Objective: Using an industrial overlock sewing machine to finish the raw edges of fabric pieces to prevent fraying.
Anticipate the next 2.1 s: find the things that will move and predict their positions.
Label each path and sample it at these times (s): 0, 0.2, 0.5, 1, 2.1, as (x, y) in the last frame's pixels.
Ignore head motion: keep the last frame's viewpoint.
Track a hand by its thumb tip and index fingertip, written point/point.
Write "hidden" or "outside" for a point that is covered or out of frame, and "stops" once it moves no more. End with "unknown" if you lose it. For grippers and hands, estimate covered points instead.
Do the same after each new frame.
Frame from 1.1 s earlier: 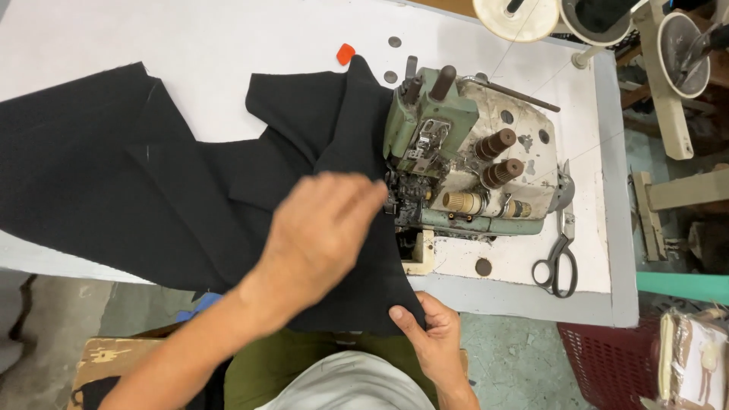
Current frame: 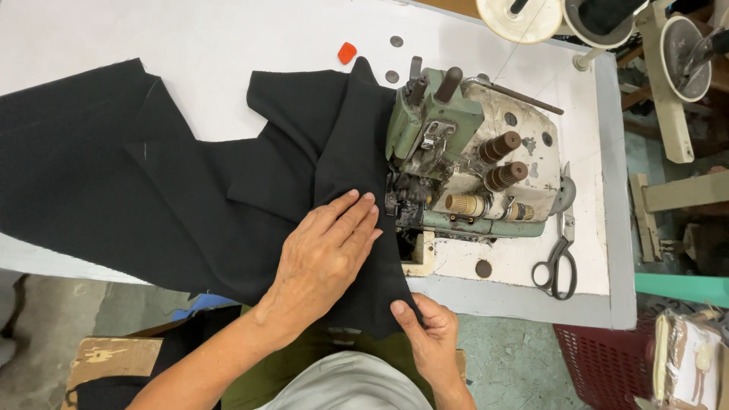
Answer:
black fabric piece: (233, 205) (233, 200) (232, 195) (225, 179) (223, 171)
left hand: (376, 228)/(374, 207) (376, 219)/(374, 201) (375, 209)/(376, 189) (372, 184)/(379, 162) (296, 222)/(300, 155)
right hand: (396, 302)/(402, 324) (391, 298)/(397, 318) (387, 293)/(412, 318) (369, 276)/(357, 302) (365, 247)/(356, 281)

